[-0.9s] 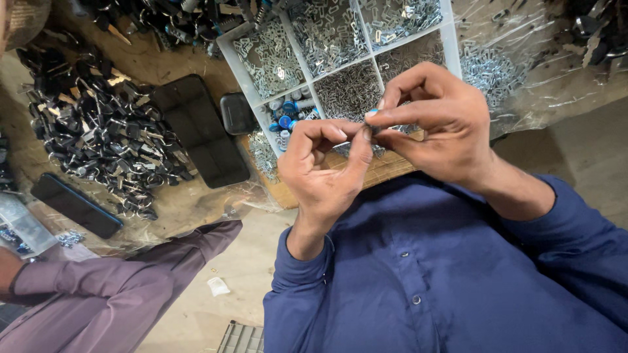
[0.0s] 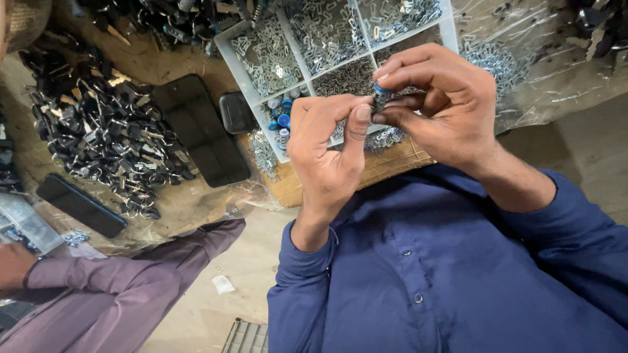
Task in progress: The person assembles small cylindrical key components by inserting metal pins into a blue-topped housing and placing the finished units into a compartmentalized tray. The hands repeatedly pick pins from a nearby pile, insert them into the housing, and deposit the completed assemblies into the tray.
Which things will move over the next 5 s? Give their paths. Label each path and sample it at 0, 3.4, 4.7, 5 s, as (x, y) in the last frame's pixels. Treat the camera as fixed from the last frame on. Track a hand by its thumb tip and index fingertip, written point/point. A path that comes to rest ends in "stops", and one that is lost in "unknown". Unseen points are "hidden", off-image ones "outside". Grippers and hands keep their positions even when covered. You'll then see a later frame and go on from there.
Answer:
blue-topped lock cylinder: (381, 97) (538, 202) (563, 158) (469, 209)
left hand: (366, 106)/(362, 102) (580, 118)/outside (423, 198)/(433, 187) (362, 219)/(363, 209)
right hand: (381, 107)/(386, 84) (530, 214)/(547, 198) (541, 173)/(572, 150) (464, 220)/(473, 196)

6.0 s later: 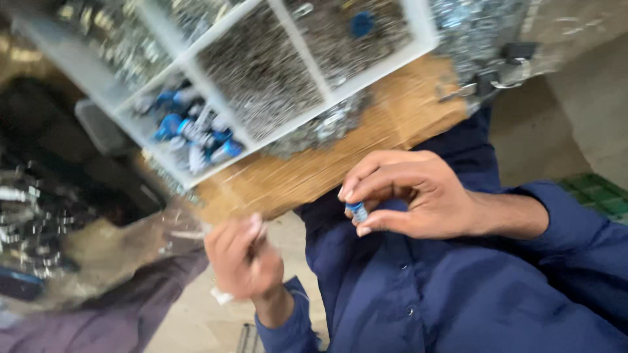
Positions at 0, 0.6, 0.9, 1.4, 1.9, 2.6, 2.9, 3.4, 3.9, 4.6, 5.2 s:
blue-topped lock cylinder: (357, 210) (430, 177) (446, 202) (483, 159) (402, 184) (362, 203) (360, 198) (361, 199) (365, 237) (379, 216) (433, 177)
left hand: (266, 223)/(258, 223) (404, 191)/(428, 173) (468, 190)/(449, 165) (418, 147)/(432, 128) (385, 207)/(401, 196) (274, 196)/(218, 182) (278, 216)/(268, 210) (347, 211)/(348, 212) (359, 231)/(340, 219) (325, 200)/(317, 188) (440, 183)/(434, 177)
right hand: (369, 217)/(359, 202) (433, 191)/(430, 159) (458, 211)/(447, 187) (481, 175)/(486, 139) (416, 207)/(410, 182) (372, 214)/(358, 194) (368, 209)/(354, 187) (373, 209)/(357, 187) (376, 234)/(357, 219) (392, 219)/(376, 201) (439, 192)/(437, 163)

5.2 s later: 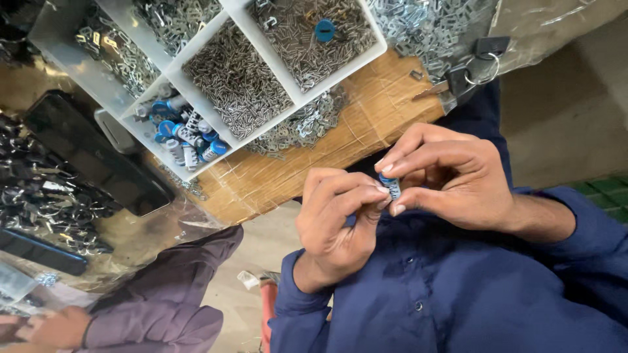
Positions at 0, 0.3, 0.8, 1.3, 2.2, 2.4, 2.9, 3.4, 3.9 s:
blue-topped lock cylinder: (391, 185) (395, 199) (475, 163) (450, 165) (410, 173) (408, 175) (416, 211) (455, 157) (412, 186)
left hand: (388, 193)/(377, 188) (392, 205)/(384, 199) (422, 107)/(426, 61) (389, 152)/(401, 133) (390, 189)/(394, 184) (393, 204)/(411, 192) (413, 212)/(415, 205) (395, 143)/(400, 125) (396, 206)/(409, 192)
right hand: (399, 200)/(393, 173) (402, 213)/(394, 190) (477, 171)/(481, 142) (455, 176)/(454, 148) (419, 184)/(414, 154) (418, 190)/(409, 167) (427, 215)/(412, 188) (455, 173)/(455, 138) (415, 208)/(405, 178)

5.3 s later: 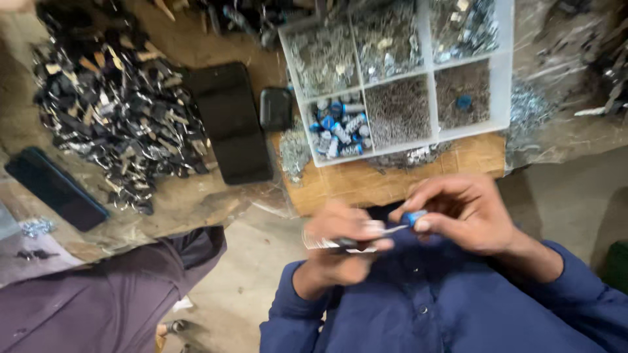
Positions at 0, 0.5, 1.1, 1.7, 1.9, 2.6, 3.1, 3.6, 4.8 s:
blue-topped lock cylinder: (414, 219) (408, 246) hidden hidden hidden hidden hidden hidden hidden
blue-topped lock cylinder: hidden hidden (398, 155) (445, 123) (438, 114) (432, 118) (425, 121) (428, 119) (425, 127)
left hand: (387, 236)/(368, 229) (417, 278)/(444, 267) (378, 180)/(392, 174) (398, 135)/(398, 126) (409, 128)/(405, 119) (412, 127)/(408, 120) (418, 127)/(417, 118) (407, 121)/(401, 114) (410, 134)/(394, 125)
right hand: (423, 221)/(415, 209) (423, 241)/(405, 214) (439, 161)/(420, 129) (443, 128)/(444, 99) (438, 129)/(443, 97) (431, 133)/(440, 104) (430, 136)/(438, 109) (428, 133)/(442, 107) (420, 141)/(437, 122)

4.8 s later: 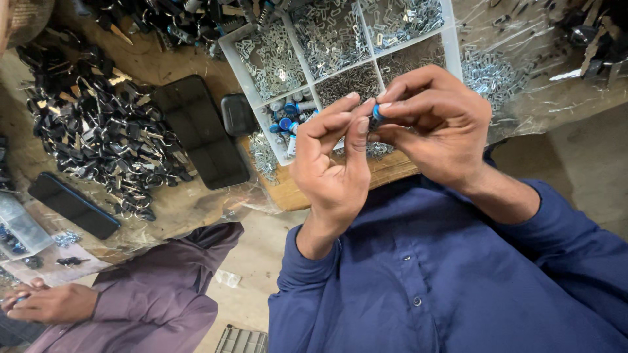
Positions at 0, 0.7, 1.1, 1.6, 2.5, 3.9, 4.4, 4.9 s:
blue-topped lock cylinder: (376, 115) (380, 103) (376, 112) (375, 113) (373, 116) (389, 93) (376, 104) (373, 116)
left hand: (360, 126)/(344, 119) (356, 103)/(351, 97) (368, 115)/(362, 108) (366, 117)/(361, 111) (365, 121)/(360, 115) (361, 107)/(354, 98) (361, 117)/(353, 108) (366, 124)/(350, 120)
right hand: (376, 129)/(385, 108) (383, 117)/(388, 89) (379, 122)/(385, 99) (381, 122)/(383, 101) (379, 122)/(380, 109) (392, 109)/(394, 81) (383, 117)/(387, 91) (377, 127)/(379, 111)

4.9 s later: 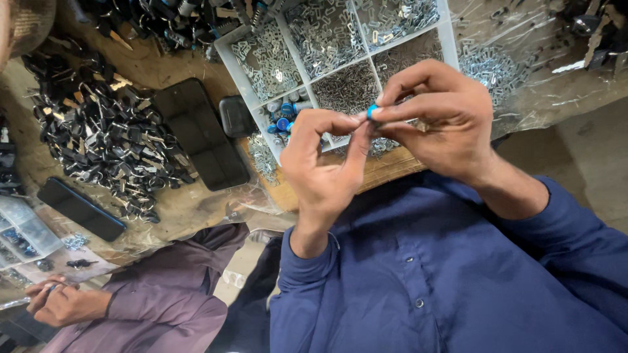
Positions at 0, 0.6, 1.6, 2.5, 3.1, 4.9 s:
blue-topped lock cylinder: (373, 116) (379, 99) (380, 93) (384, 85) (358, 112) hidden
left hand: (366, 124)/(349, 121) (368, 113)/(360, 109) (358, 106)/(347, 96) (357, 100)/(349, 96) (360, 119)/(345, 109) unknown
right hand: (377, 126)/(379, 110) (380, 110)/(389, 93) (386, 101)/(392, 81) (383, 101)/(390, 74) (365, 120)/(368, 106) unknown

